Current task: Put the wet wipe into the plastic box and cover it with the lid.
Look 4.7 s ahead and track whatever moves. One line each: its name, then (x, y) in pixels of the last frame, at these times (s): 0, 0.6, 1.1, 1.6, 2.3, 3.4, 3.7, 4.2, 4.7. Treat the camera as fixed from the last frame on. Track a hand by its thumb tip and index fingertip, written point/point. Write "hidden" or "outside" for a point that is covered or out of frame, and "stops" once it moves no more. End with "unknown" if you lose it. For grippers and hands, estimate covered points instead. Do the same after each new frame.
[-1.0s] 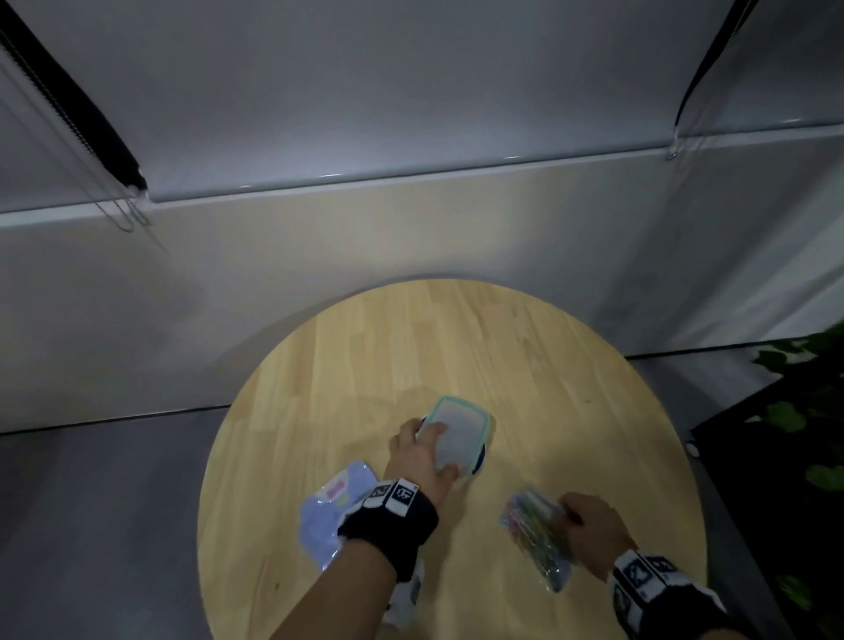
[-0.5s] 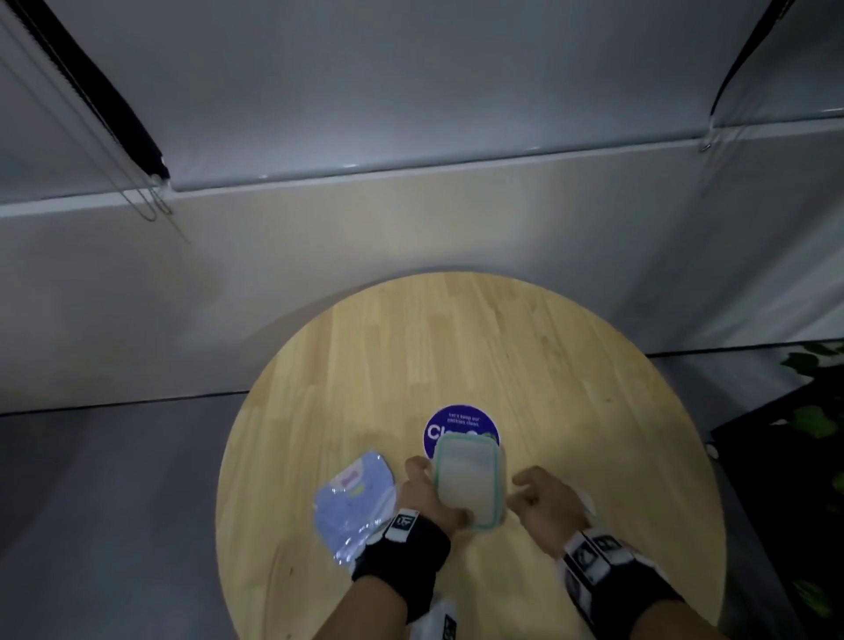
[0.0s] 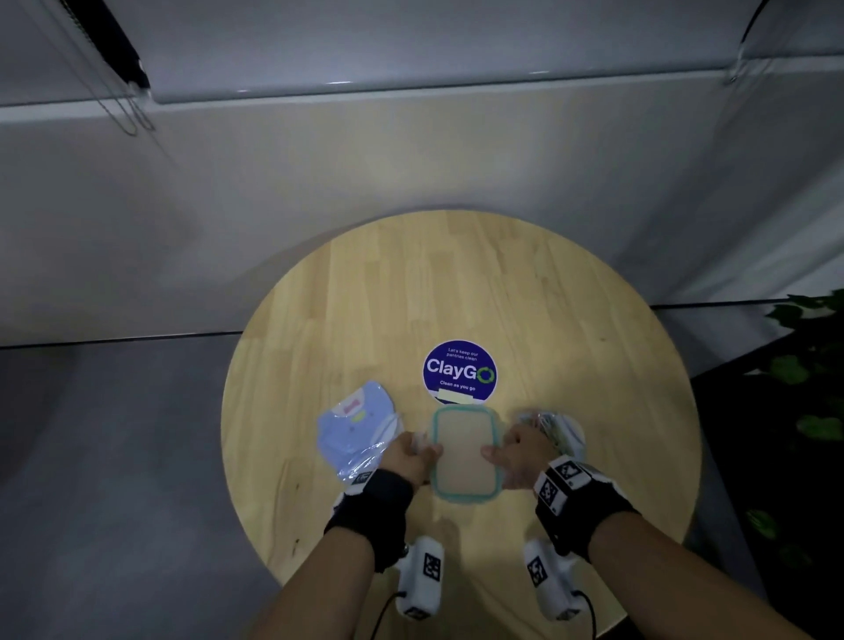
clear plastic box: (466, 455) (468, 476) (460, 469) (460, 475) (460, 475) (460, 475) (460, 475) (471, 467) (472, 463)
clear lid with teal rim: (466, 453) (468, 473) (461, 466) (531, 555) (493, 555) stops
blue wet wipe packet: (359, 430) (359, 430) (359, 430) (370, 432) (378, 449) (454, 444) (465, 457) (468, 465) (469, 463)
left hand: (438, 447)/(424, 452) (439, 495)/(413, 491) (435, 472)/(405, 488) (360, 417)/(344, 388) (360, 442)/(360, 443) (412, 442)/(430, 420) (426, 453)/(442, 423) (446, 469)/(442, 460) (430, 461)/(436, 437)
right hand: (480, 451)/(496, 451) (479, 444)/(493, 447) (478, 444)/(499, 441) (560, 535)/(564, 514) (487, 445)/(488, 442) (486, 439)/(482, 402) (489, 525)/(469, 498) (477, 502)/(483, 498) (531, 610)/(481, 521)

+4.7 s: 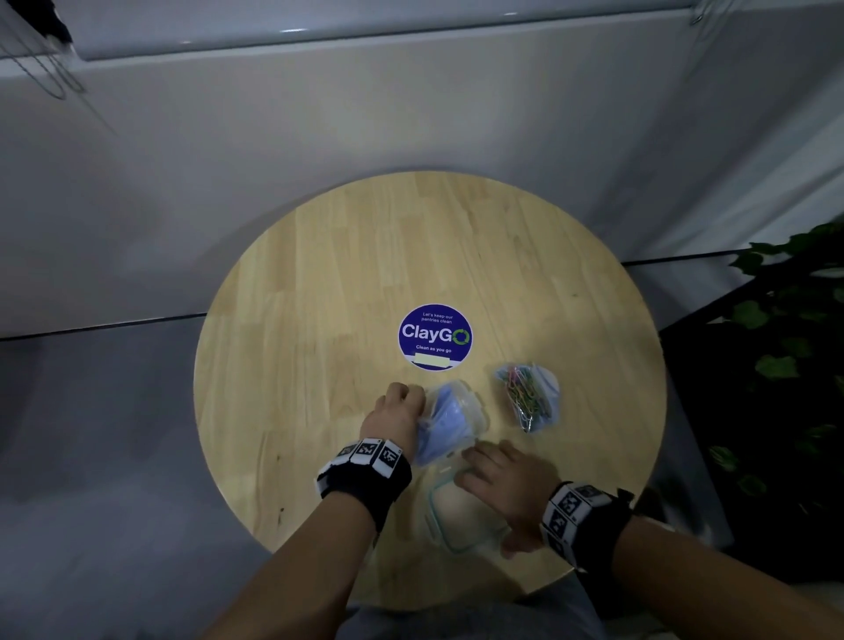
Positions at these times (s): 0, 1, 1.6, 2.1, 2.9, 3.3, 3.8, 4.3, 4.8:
clear plastic box: (450, 420) (439, 417) (437, 422) (432, 423) (432, 414) (439, 409) (441, 405) stops
clear lid with teal rim: (472, 505) (475, 518) (443, 423) (436, 421) (434, 412) (441, 407) (442, 403) stops
blue wet wipe packet: (448, 421) (438, 422) (437, 425) (431, 424) (431, 415) (439, 411) (441, 407) stops
left hand: (410, 422)/(415, 399) (411, 435)/(420, 419) (405, 430)/(413, 420) (415, 438)/(388, 433) (413, 459)/(396, 434) (426, 447)/(413, 402) (434, 447)/(419, 398) (434, 447)/(430, 391) (417, 404)/(412, 392)
right hand: (512, 549)/(462, 473) (482, 529)/(495, 463) (448, 397)/(438, 377) (440, 392)/(436, 372) (445, 374)/(460, 377) (440, 371)/(454, 362) (447, 399)/(465, 363) (451, 396)/(470, 359) (465, 404)/(470, 411)

